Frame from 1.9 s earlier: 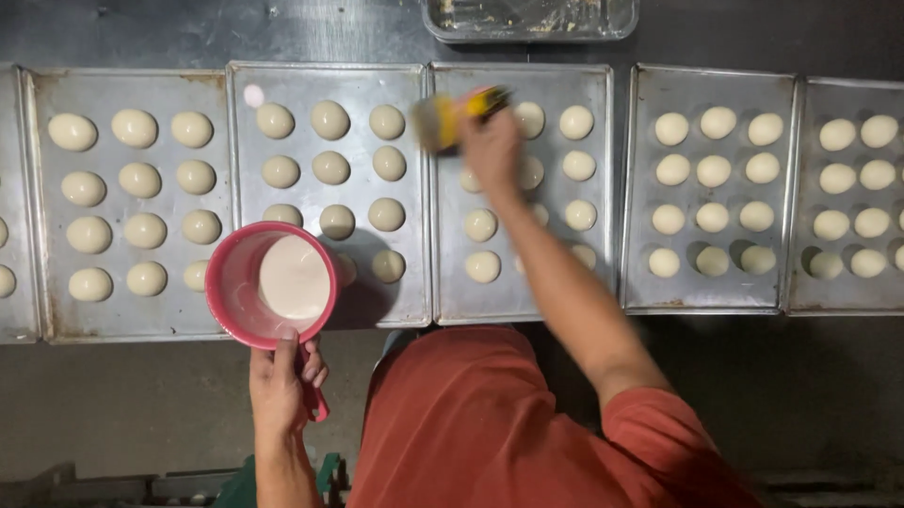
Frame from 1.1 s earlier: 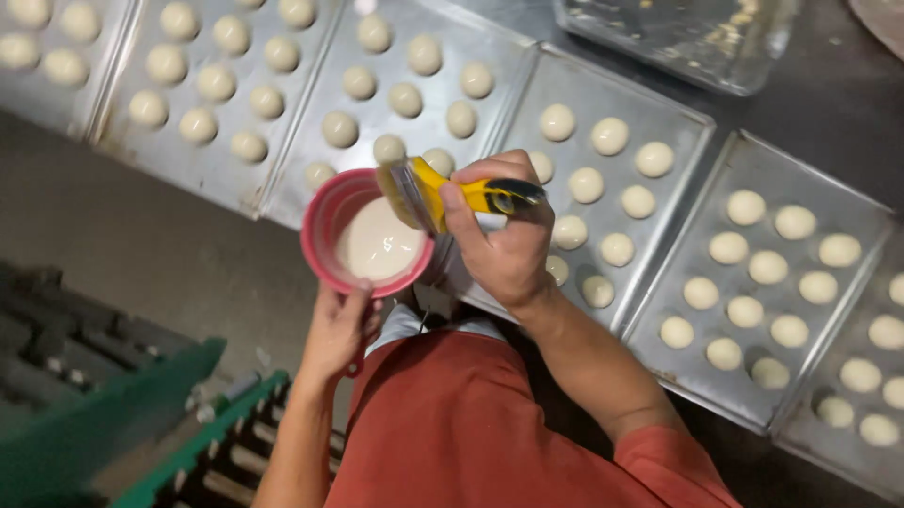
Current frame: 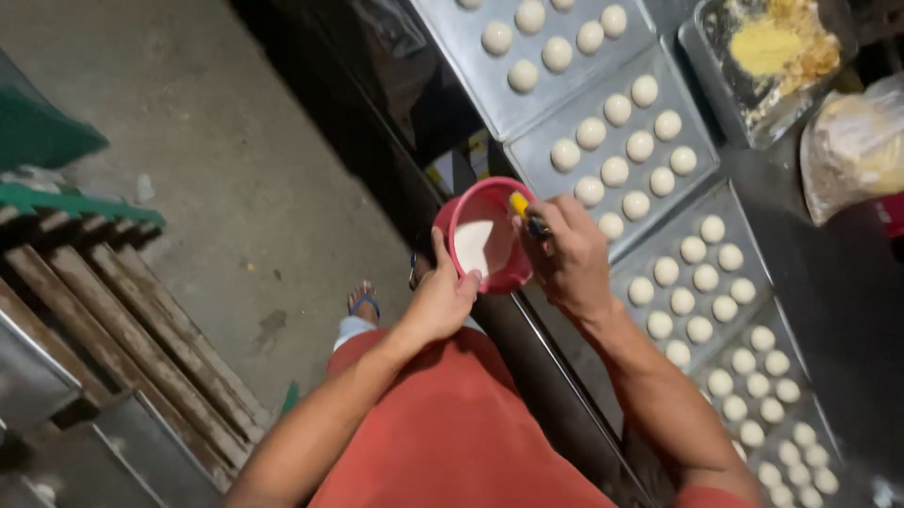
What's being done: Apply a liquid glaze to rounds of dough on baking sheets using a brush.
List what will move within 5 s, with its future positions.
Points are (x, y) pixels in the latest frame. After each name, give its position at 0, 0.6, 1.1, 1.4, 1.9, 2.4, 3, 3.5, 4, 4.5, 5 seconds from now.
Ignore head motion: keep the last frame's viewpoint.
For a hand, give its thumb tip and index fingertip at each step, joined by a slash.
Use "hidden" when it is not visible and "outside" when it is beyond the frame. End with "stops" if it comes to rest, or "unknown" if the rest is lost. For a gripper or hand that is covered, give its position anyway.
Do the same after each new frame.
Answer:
pink plastic dipper: (487, 236) (490, 241) (422, 212) (404, 206) (396, 180) (424, 153) (452, 126) (508, 122) (525, 120) (521, 120) (530, 131)
yellow-handled brush: (524, 210) (542, 221) (730, 163) (650, 170) (793, 155) (710, 191) (695, 195) (612, 193) (612, 240) (666, 238) (732, 261)
left hand: (474, 269)/(428, 223) (476, 266)/(431, 225) (416, 253)/(409, 245) (405, 246)/(399, 247) (399, 222)/(396, 224) (423, 196)/(420, 199) (446, 173)/(439, 174) (483, 159)/(476, 160) (496, 152)/(490, 151) (495, 154)/(488, 154) (504, 163)/(499, 165)
right hand: (516, 221)/(529, 208) (574, 215)/(569, 217) (731, 171)/(744, 169) (650, 184)/(655, 181) (788, 155)/(800, 161) (718, 191)/(730, 193) (709, 195)/(723, 196) (632, 208)/(637, 213) (615, 260)/(617, 264) (644, 256)/(654, 248) (704, 264)/(718, 260)

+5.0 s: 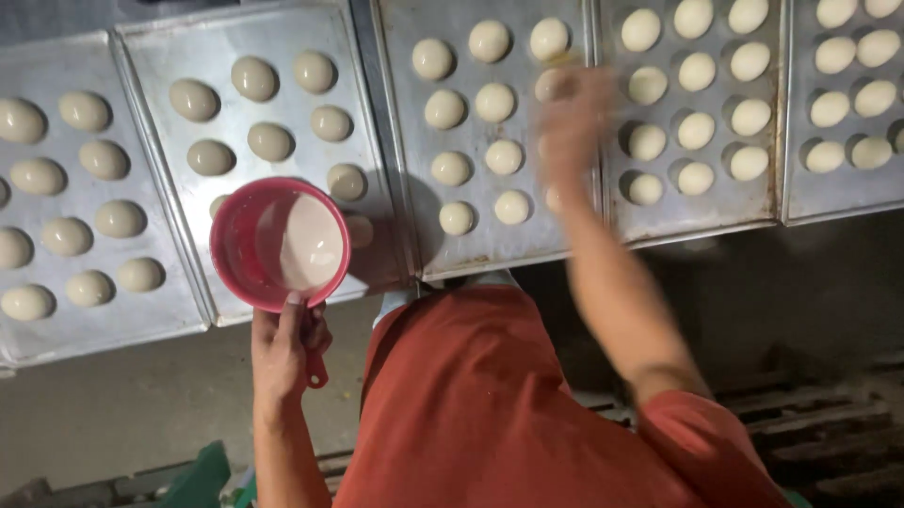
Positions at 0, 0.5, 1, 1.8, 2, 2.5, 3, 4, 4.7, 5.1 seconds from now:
pink plastic dipper: (280, 246) (270, 259) (268, 269) (320, 272) (338, 286) (363, 280) (368, 270) (355, 263) (301, 344) (282, 334)
yellow-handled brush: (562, 71) (609, 10) outside (306, 249) (325, 262) (312, 289) (337, 274) (474, 120) (350, 112) outside
left hand: (293, 293)/(298, 291) (289, 306)/(294, 302) (290, 310)/(294, 304) (338, 318)/(320, 296) (352, 327)/(312, 303) (384, 318)/(331, 317) (389, 309)/(338, 310) (368, 303)/(355, 286) (329, 361)/(339, 360) (313, 354)/(325, 352)
right hand: (546, 102)/(549, 89) (582, 23)/(591, 9) outside (302, 251)/(310, 237) (318, 261)/(324, 249) (313, 299)/(310, 286) (343, 280)/(344, 272) (491, 109)/(498, 101) (366, 114)/(357, 111) outside

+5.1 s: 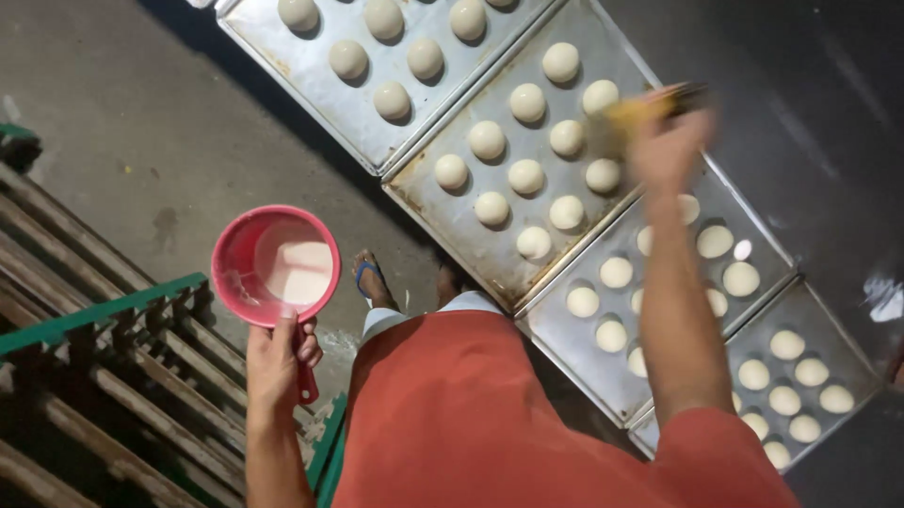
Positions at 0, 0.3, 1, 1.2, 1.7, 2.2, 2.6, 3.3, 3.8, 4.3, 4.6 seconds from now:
pink plastic dipper: (275, 267) (287, 254) (331, 203) (329, 192) (318, 181) (310, 172) (330, 169) (329, 162) (330, 165) (336, 174) (344, 176)
yellow-handled brush: (638, 113) (630, 139) (485, 274) (621, 393) (562, 349) (535, 326) (444, 256) (600, 304) (585, 222) (519, 196) (690, 232)
left hand: (288, 307)/(297, 310) (296, 296)/(301, 295) (311, 248)/(311, 242) (307, 235)/(307, 231) (296, 229)/(300, 224) (292, 221)/(295, 216) (307, 215)/(312, 216) (306, 211)/(312, 213) (308, 215)/(310, 215) (315, 217)/(319, 221) (317, 221)/(321, 224)
right hand: (647, 103)/(668, 109) (647, 160)/(653, 152) (523, 284)/(527, 282) (621, 387)/(622, 392) (564, 357)/(571, 355) (542, 328)/(551, 327) (450, 266)/(458, 265) (610, 305)/(614, 310) (610, 235)/(620, 237) (550, 212)/(561, 215) (667, 222)/(671, 224)

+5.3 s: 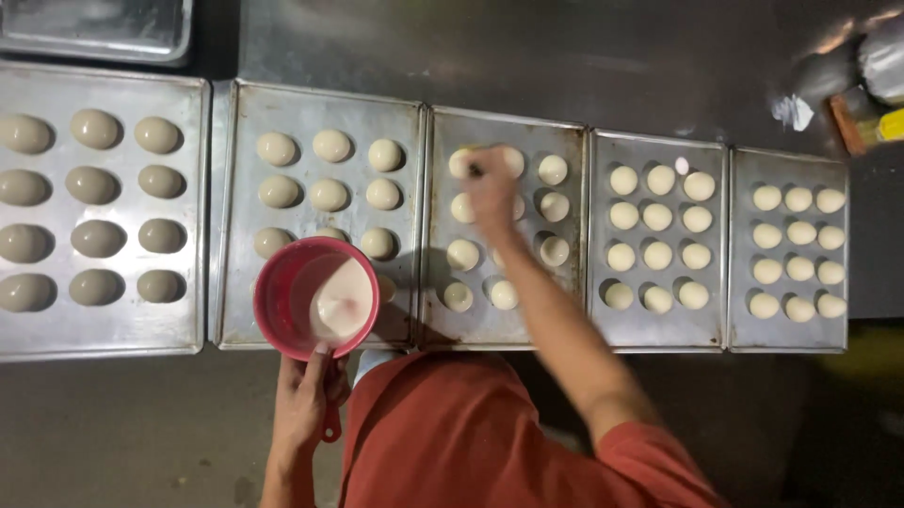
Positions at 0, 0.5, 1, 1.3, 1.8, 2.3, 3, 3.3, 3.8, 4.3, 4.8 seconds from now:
pink plastic dipper: (316, 299) (329, 294) (382, 310) (402, 346) (417, 359) (421, 333) (390, 360) (381, 385) (372, 394) (368, 351) (431, 307)
yellow-handled brush: (473, 167) (699, 199) (479, 309) (428, 338) (407, 373) (438, 340) (536, 163) (472, 131) (531, 101) (576, 283) (606, 278)
left hand: (321, 343)/(328, 347) (328, 342)/(333, 343) (377, 359)/(374, 347) (403, 390)/(368, 358) (432, 398)/(379, 391) (437, 371)/(380, 369) (409, 398)/(396, 385) (408, 415)/(410, 412) (401, 422)/(404, 421) (394, 391)/(395, 391) (433, 355)/(429, 348)
right hand: (477, 169)/(477, 156) (718, 194)/(734, 192) (510, 292)/(518, 282) (402, 338)/(414, 323) (399, 383)/(399, 368) (442, 334)/(448, 329) (546, 159)/(552, 156) (480, 137)/(478, 130) (528, 94)/(538, 94) (585, 288)/(589, 282) (636, 278)/(644, 275)

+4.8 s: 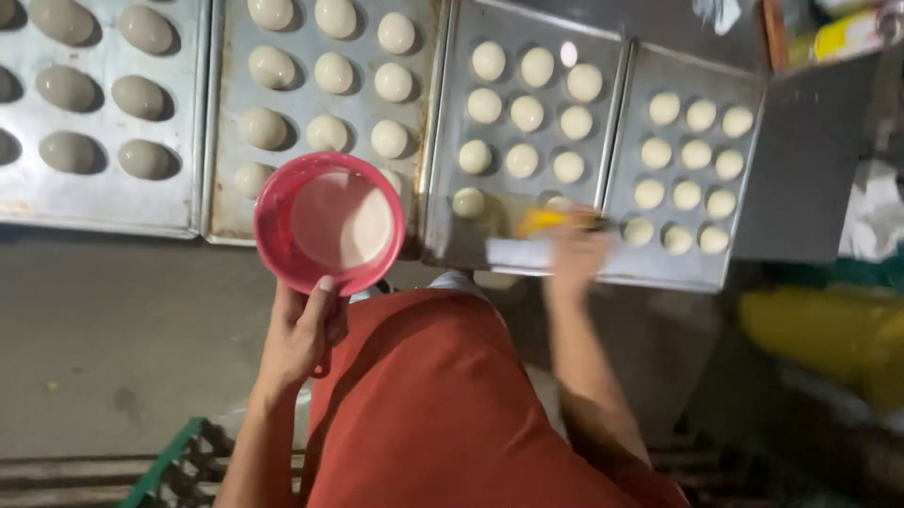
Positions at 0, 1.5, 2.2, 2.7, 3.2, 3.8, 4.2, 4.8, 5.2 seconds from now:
pink plastic dipper: (329, 224) (279, 202) (271, 207) (290, 215) (290, 220) (316, 236) (338, 261) (359, 254) (360, 249)
yellow-handled brush: (544, 222) (455, 186) (499, 114) (451, 82) (537, 77) (354, 199) (343, 239) (352, 241) (381, 233)
left hand: (324, 280)/(323, 272) (283, 257)/(285, 252) (278, 261)/(281, 257) (294, 266)/(296, 257) (294, 269)/(293, 257) (322, 288)/(301, 261) (350, 308)/(305, 270) (369, 296)/(308, 284) (375, 289)/(313, 280)
right hand: (574, 226)/(583, 224) (472, 192)/(476, 180) (529, 115)/(532, 119) (468, 83)/(472, 78) (544, 82)/(551, 65) (339, 182)/(362, 158) (333, 235)/(344, 205) (347, 245)/(350, 231) (380, 225)/(386, 215)

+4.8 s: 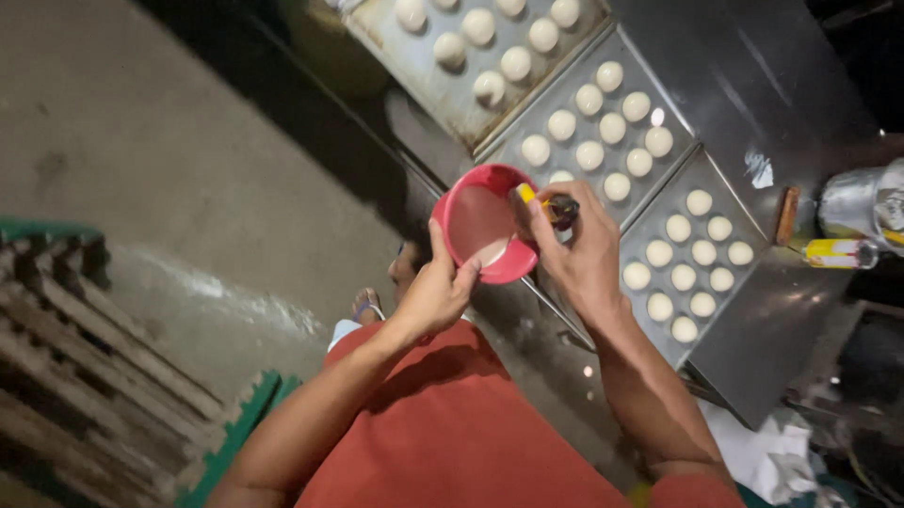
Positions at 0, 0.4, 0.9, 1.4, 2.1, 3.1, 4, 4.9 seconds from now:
pink plastic dipper: (487, 224) (490, 221) (500, 227) (500, 230) (511, 246) (444, 220) (423, 156) (442, 68)
yellow-handled brush: (540, 206) (541, 217) (547, 213) (535, 230) (571, 243) (732, 106) (803, 76) (754, 294)
left hand: (474, 261)/(426, 221) (480, 259)/(430, 220) (490, 263)/(443, 224) (491, 263)/(440, 230) (502, 279)/(452, 243) (446, 262)/(434, 246) (430, 196)/(430, 198) (427, 114)/(425, 111)
right hand: (534, 206)/(544, 197) (546, 211)/(556, 206) (544, 223)/(554, 213) (553, 228)/(561, 226) (576, 243)/(583, 239) (720, 119)/(735, 112) (809, 83)/(813, 81) (756, 285)/(751, 287)

